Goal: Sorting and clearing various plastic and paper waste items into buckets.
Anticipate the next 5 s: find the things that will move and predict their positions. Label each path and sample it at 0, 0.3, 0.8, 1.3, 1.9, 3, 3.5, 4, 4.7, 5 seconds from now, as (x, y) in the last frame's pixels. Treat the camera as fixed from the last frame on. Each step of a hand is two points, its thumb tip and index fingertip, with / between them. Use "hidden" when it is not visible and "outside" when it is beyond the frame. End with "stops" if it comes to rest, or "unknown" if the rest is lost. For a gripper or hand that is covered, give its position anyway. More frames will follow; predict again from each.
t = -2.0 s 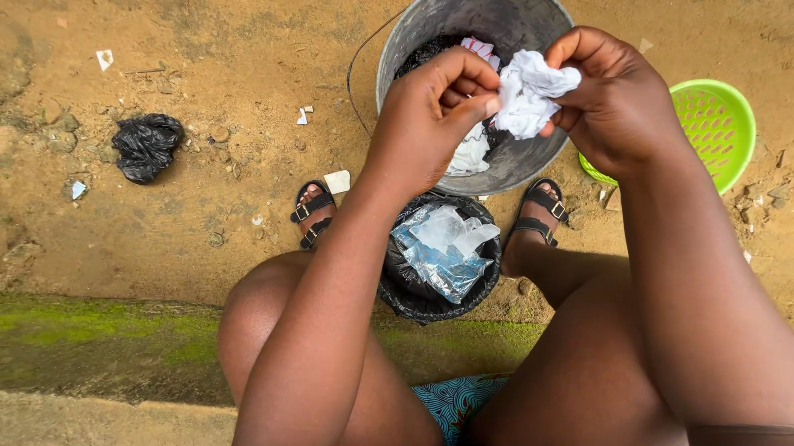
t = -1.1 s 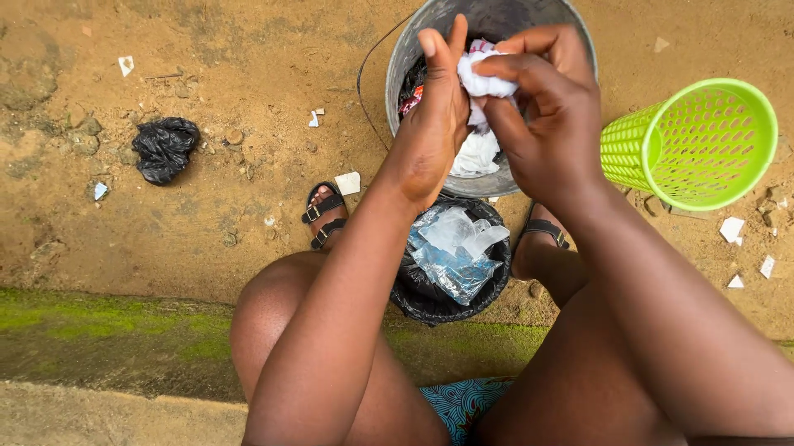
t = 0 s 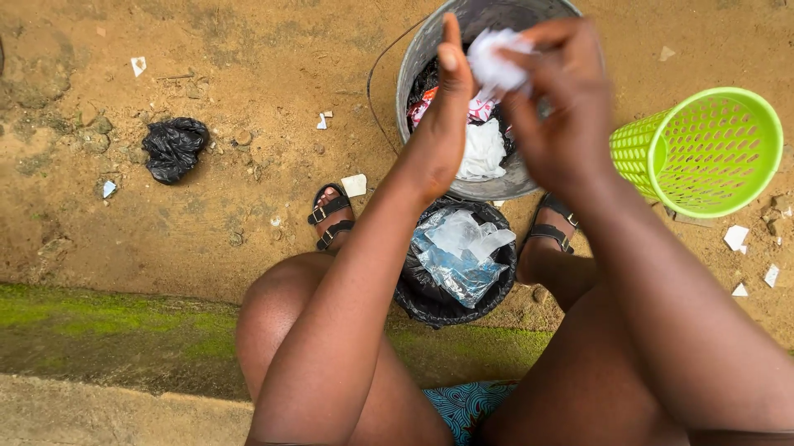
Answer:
crumpled white paper: (499, 62) (555, 48) (531, 54) (523, 68) (568, 54) (499, 165) (424, 236) stops
left hand: (435, 64)/(438, 17) (495, 101)/(458, 23) (491, 133)/(511, 69) (429, 54)/(515, 53) (504, 87)/(505, 52) unknown
right hand: (516, 83)/(510, 45) (567, 69)/(545, 54) (531, 76)/(530, 68) (515, 83)/(525, 69) (580, 47)/(589, 31) (511, 156)/(501, 145) (508, 171)/(505, 162) (519, 149)/(524, 141) (475, 146)/(481, 141) (464, 148)/(461, 130)

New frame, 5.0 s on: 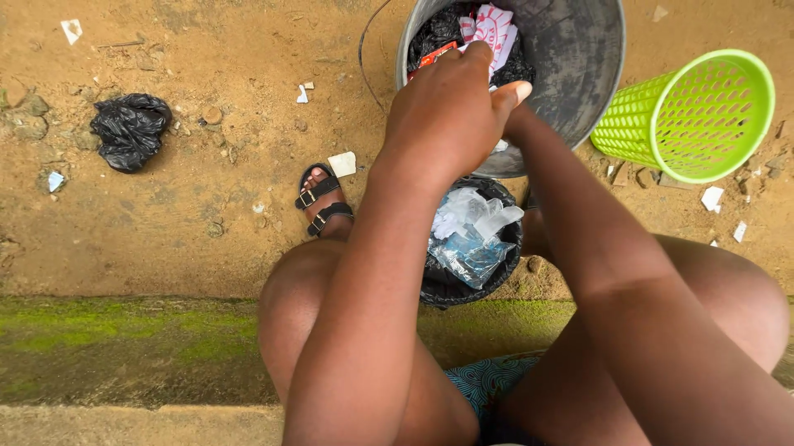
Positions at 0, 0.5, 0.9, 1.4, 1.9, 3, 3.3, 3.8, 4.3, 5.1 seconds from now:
white plastic bag with orange print: (500, 141) (517, 124) (532, 108) (557, 83) (531, 84) (525, 33) (519, 44) (520, 46) (548, 26) (541, 64)
left hand: (520, 87)/(481, 70) (550, 82)/(507, 59) (547, 84)/(506, 61) (538, 95)/(511, 44) (527, 56)/(515, 46) outside/(449, 3) (505, 25)/(481, 43) outside outside outside
right hand: (471, 128)/(465, 109) (471, 103)/(465, 99) (473, 96)/(469, 89) (581, 85)/(582, 79) (544, 84)/(543, 69) (532, 105)/(536, 93) (570, 36)/(561, 14) (627, 16)/(621, 13) outside (590, 35)/(566, 19)

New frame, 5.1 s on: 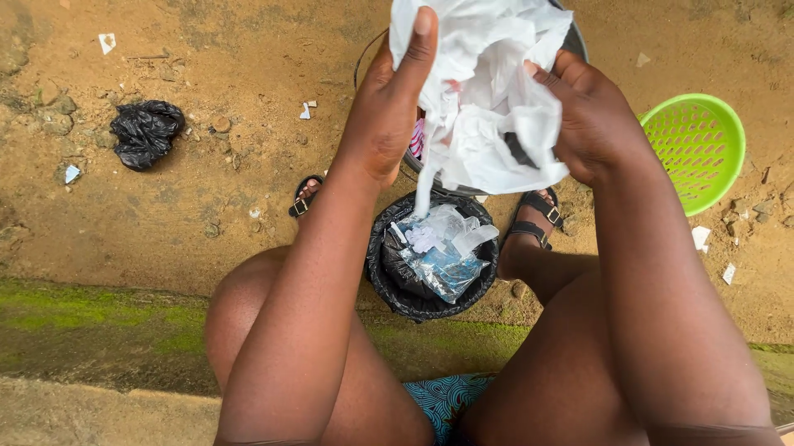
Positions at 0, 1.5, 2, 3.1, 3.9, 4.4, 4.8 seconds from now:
white plastic bag with orange print: (484, 89) (451, 84) (504, 112) (472, 98) (484, 107) (542, 112) (517, 101)
left hand: (413, 27)/(436, 2) (333, 35)/outside (456, 126)/(445, 84) (393, 58)/(352, 20) (352, 41)/(347, 27) (427, 64)/(441, 51) (383, 45)/(408, 41)
right hand: (533, 65)/(518, 50) (537, 76)/(532, 50) (546, 75)/(543, 50) (545, 109)/(535, 83) (568, 75)/(558, 56) (587, 56)/(576, 30) (614, 50)/(602, 40)

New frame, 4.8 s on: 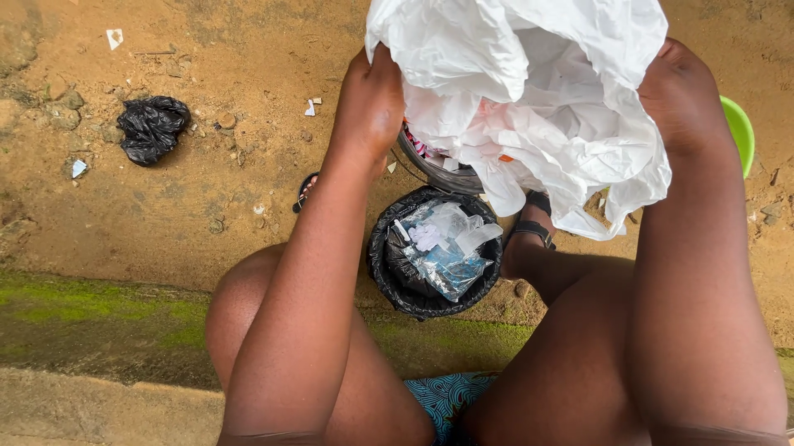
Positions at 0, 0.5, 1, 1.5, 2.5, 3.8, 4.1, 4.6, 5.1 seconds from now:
white plastic bag with orange print: (521, 99) (511, 83) (492, 85) (484, 94) (483, 104) (529, 120) (542, 108) (518, 99) (465, 93)
left hand: (388, 41)/(414, 38) (374, 38)/(393, 31) (349, 26)/(382, 32) (347, 23)/(382, 25) (358, 27)/(382, 20) (482, 107)/(466, 90) (462, 60)/(446, 90) (435, 42)/(427, 42) (451, 67)/(412, 58)
right hand: (620, 49)/(608, 39) (615, 42)/(609, 21) (594, 48)/(580, 31) (584, 50)/(569, 34) (571, 59)/(564, 44) (545, 76)/(531, 55) (603, 54)/(591, 37) (549, 76)/(559, 19) (540, 88)/(514, 44)

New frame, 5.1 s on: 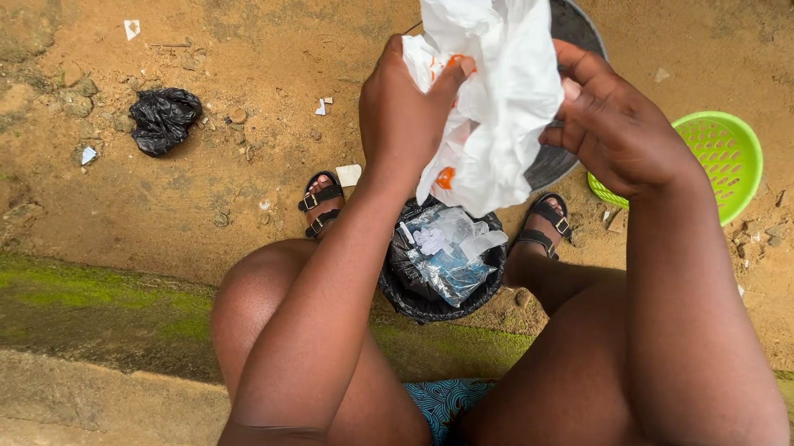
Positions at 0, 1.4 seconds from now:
white plastic bag with orange print: (486, 99) (555, 93)
left hand: (475, 73)/(435, 62) (461, 51)/(441, 39)
right hand: (564, 98)/(539, 53) (611, 63)/(607, 42)

